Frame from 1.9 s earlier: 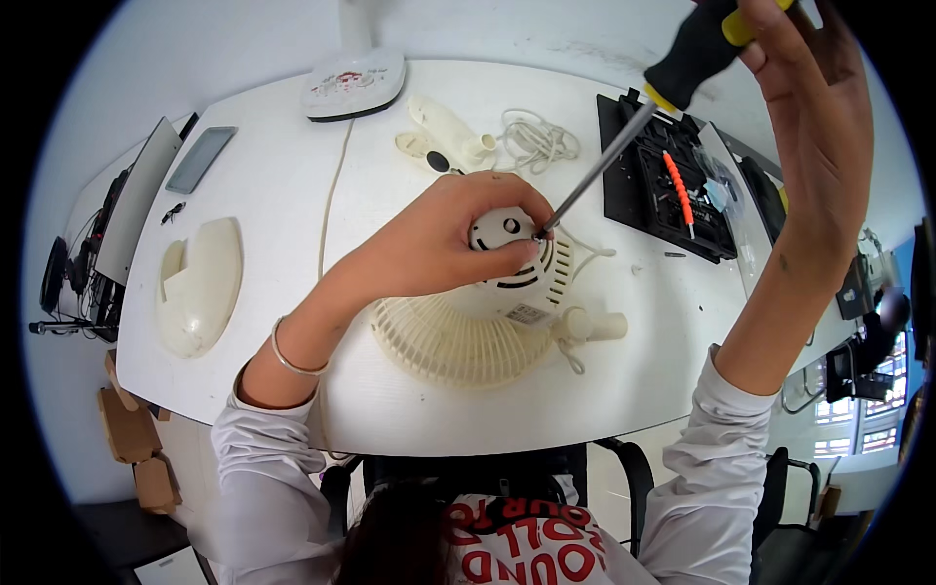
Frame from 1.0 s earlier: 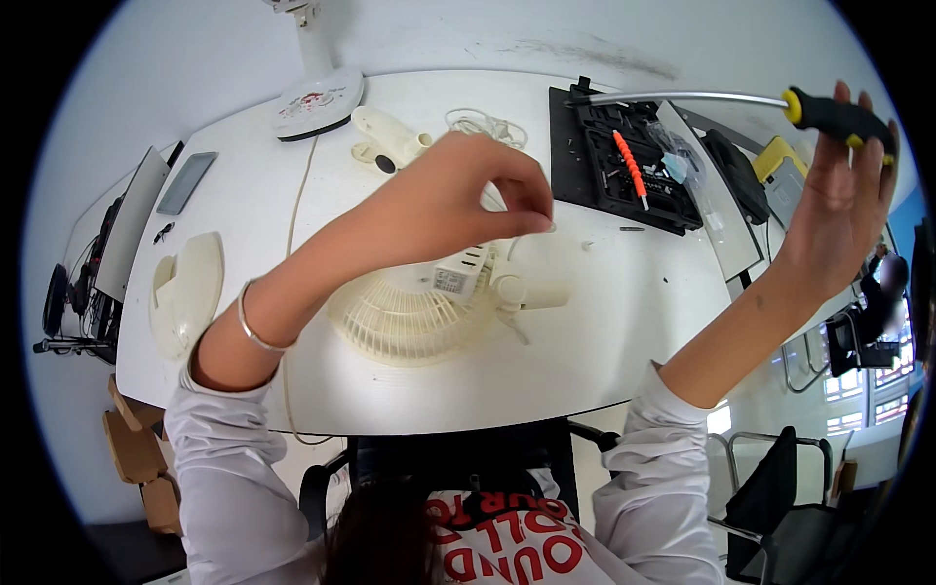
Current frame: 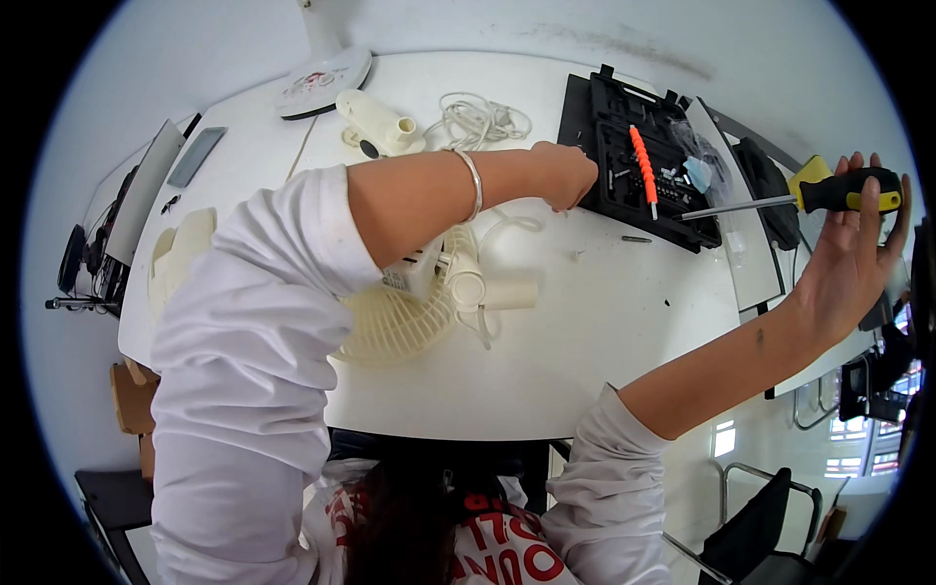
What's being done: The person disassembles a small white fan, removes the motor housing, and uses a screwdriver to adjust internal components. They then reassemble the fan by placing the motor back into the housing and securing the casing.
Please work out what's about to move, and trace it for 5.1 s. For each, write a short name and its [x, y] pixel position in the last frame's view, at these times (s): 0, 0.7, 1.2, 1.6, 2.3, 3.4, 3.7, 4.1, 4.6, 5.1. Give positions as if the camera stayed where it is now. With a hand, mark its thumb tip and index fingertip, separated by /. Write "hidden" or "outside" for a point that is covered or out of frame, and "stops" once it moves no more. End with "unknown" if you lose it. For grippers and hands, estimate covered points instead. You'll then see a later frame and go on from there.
black and yellow screwdriver: [804, 197] [717, 182] [539, 142] [626, 151] [630, 117] [610, 119] [625, 112] [659, 79] [653, 93] [668, 113]
white vented motor housing: [417, 268] [417, 268] [375, 252] [380, 250] [393, 235] [397, 237] [389, 238] [368, 230] stops
fan grille with motor: [398, 307] [398, 307] [370, 306] [385, 313] [381, 278] [384, 281] [381, 280] [384, 313] stops
left hand: [557, 205]/[562, 205] [445, 228]/[473, 159] [378, 291]/[444, 202] [378, 303]/[411, 245] [419, 308]/[426, 246] [418, 304]/[429, 243] [404, 301]/[429, 224] [381, 286]/[396, 162] [381, 285]/[394, 170] [377, 284]/[387, 167]
right hand: [863, 175]/[890, 180] [760, 100]/[774, 51] [523, 155]/[490, 108] [632, 96]/[644, 45] [644, 84]/[667, 62] [617, 97]/[635, 59] [650, 81]/[676, 41] [764, 52]/[754, 13] [767, 50]/[753, 3] unknown

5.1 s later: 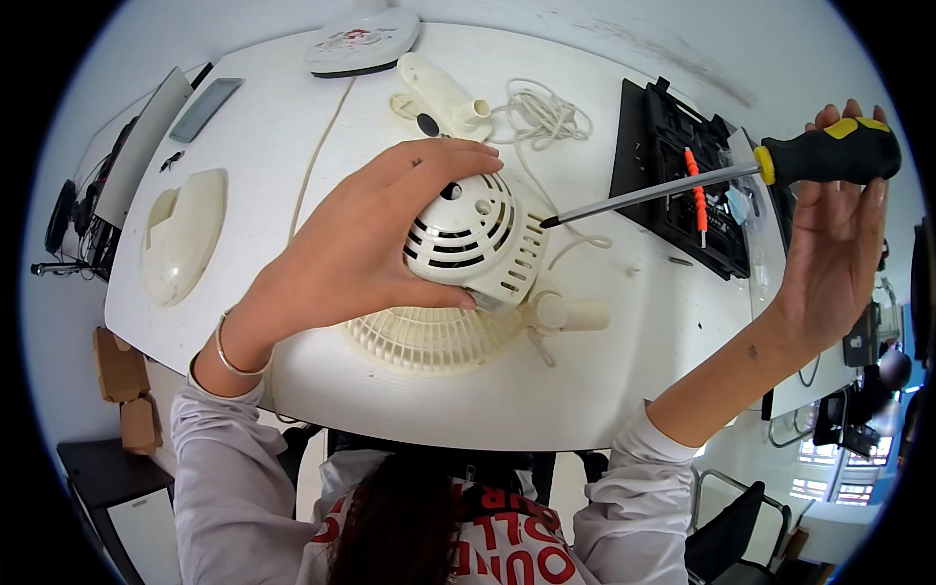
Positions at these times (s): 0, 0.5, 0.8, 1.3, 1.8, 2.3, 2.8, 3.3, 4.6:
black and yellow screwdriver: [775, 182] [781, 204] [782, 185] [548, 251] [579, 234] [592, 214] [602, 240] [604, 247] [597, 168]
white vented motor housing: [475, 238] [470, 229] [470, 226] [464, 220] [467, 216] [468, 208] [485, 209] [487, 205] [484, 186]
fan grille with motor: [436, 316] [419, 314] [407, 312] [369, 315] [353, 308] [346, 303] [362, 299] [364, 301] [379, 308]
left hand: [456, 293]/[492, 162] [465, 292]/[486, 151] [467, 282]/[484, 139] [451, 280]/[481, 130] [390, 248]/[392, 214] [384, 239]/[400, 234] [414, 221]/[424, 218] [413, 226]/[425, 219] [435, 235]/[424, 261]

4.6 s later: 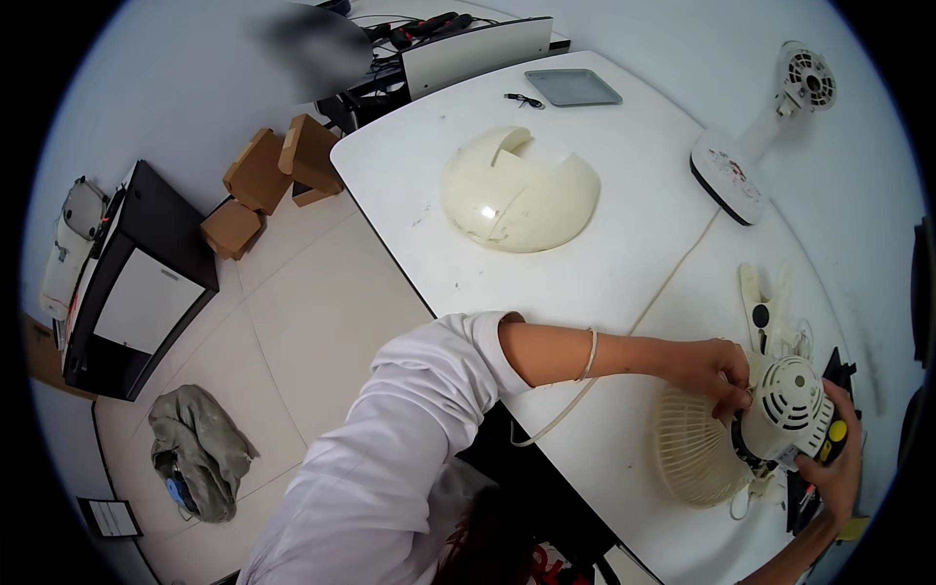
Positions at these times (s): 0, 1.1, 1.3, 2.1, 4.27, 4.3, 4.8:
black and yellow screwdriver: [829, 446] [830, 433] [837, 457] [813, 445] [778, 565] [778, 563] [765, 577]
white vented motor housing: [785, 409] [787, 364] [764, 300] [700, 276] [752, 319] stops
fan grille with motor: [709, 442] [757, 433] [757, 433] [754, 436] [744, 454] stops
left hand: [739, 410]/[716, 415] [751, 330]/[765, 309] [740, 260]/[754, 254] [686, 222]/[695, 232] [749, 445]/[801, 402] [749, 447]/[800, 403] [753, 440]/[799, 398]
right hand: [802, 469]/[828, 385] [803, 419]/[829, 361] [816, 437]/[841, 392] [796, 433]/[814, 400] unknown

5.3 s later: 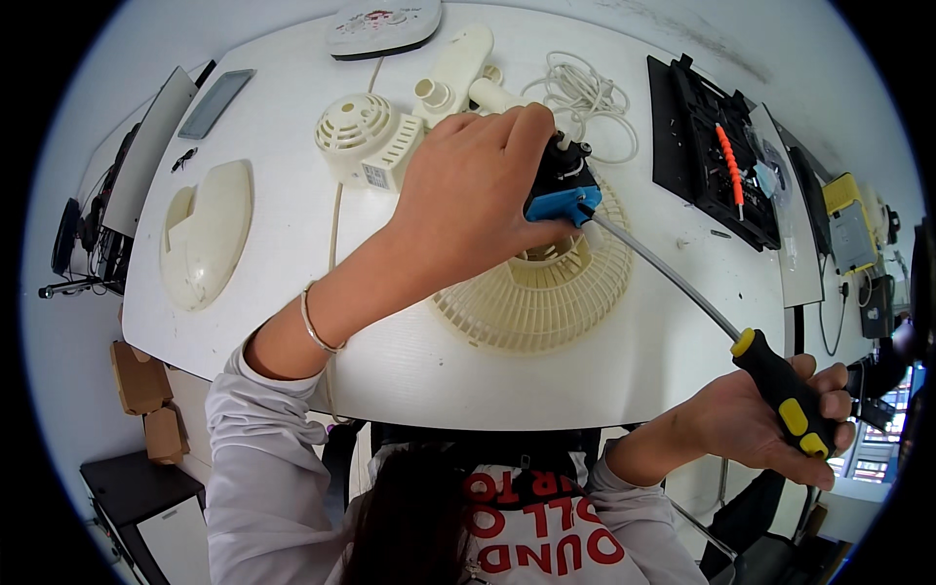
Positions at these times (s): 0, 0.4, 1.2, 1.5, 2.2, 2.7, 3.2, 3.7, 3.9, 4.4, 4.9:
black and yellow screwdriver: [744, 344] [744, 342] [746, 342] [707, 384] [648, 398] [601, 404] [621, 395] [613, 392] [619, 394] [599, 399] [604, 391]
left hand: [562, 227]/[553, 138] [562, 226]/[549, 138] [557, 228]/[535, 150] [555, 233]/[542, 139] [552, 206]/[537, 139] [556, 206]/[536, 139] [555, 202]/[536, 140] [556, 197]/[535, 135] stops
right hand: [812, 506]/[834, 423] [816, 505]/[836, 422] [819, 504]/[835, 427] [711, 575]/[768, 518] [640, 499]/[691, 490] [557, 504]/[589, 459] [597, 516]/[661, 458] [555, 495]/[608, 495] [583, 530]/[641, 490] [554, 489]/[610, 493] [542, 494]/[644, 467]

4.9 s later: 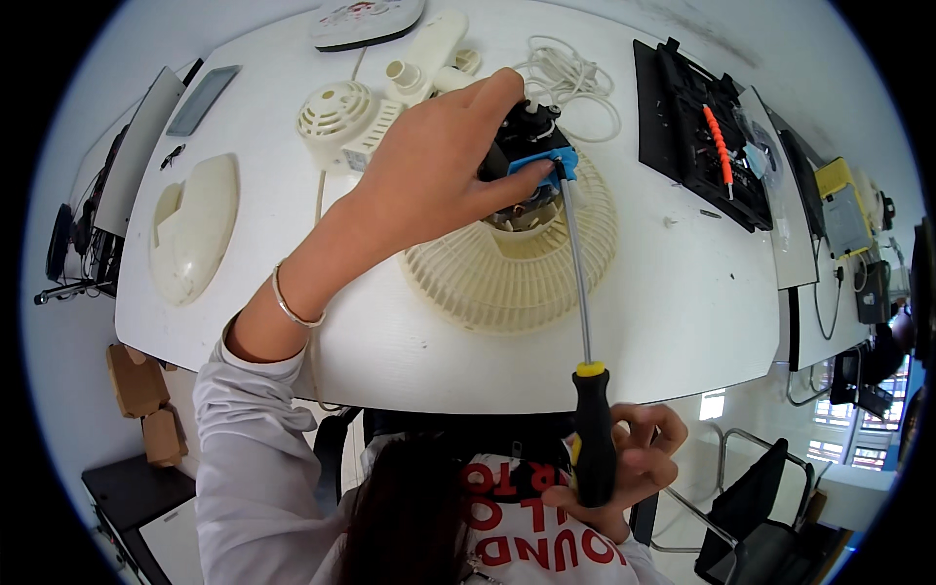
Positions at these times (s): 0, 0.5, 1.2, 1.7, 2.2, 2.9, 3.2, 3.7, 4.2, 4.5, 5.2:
black and yellow screwdriver: [589, 371] [652, 349] [660, 345] [661, 346] [644, 341] [642, 329] [646, 335] stops
right hand: [530, 480]/[634, 450] [672, 436]/[737, 440] [670, 471]/[719, 439] [686, 484]/[729, 414] [647, 443]/[687, 467] [644, 419]/[694, 408] [630, 420]/[712, 424] [668, 464]/[720, 445] [711, 457]/[760, 418] [665, 446]/[738, 433] [704, 471]/[774, 403]

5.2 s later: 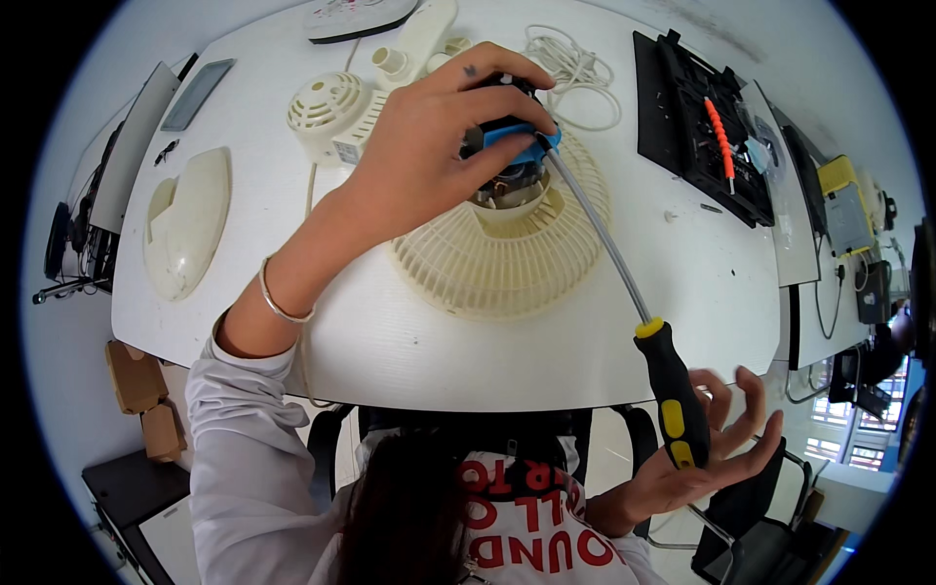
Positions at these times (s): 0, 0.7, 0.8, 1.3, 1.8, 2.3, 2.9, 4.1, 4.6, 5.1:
right hand: [701, 475]/[776, 406] [732, 501]/[735, 418] [693, 517]/[732, 460] [686, 483]/[746, 440] [698, 504]/[722, 429] [722, 520]/[721, 428] [714, 477]/[783, 412] [731, 484]/[790, 430] [693, 476]/[762, 460] [723, 503]/[739, 469]

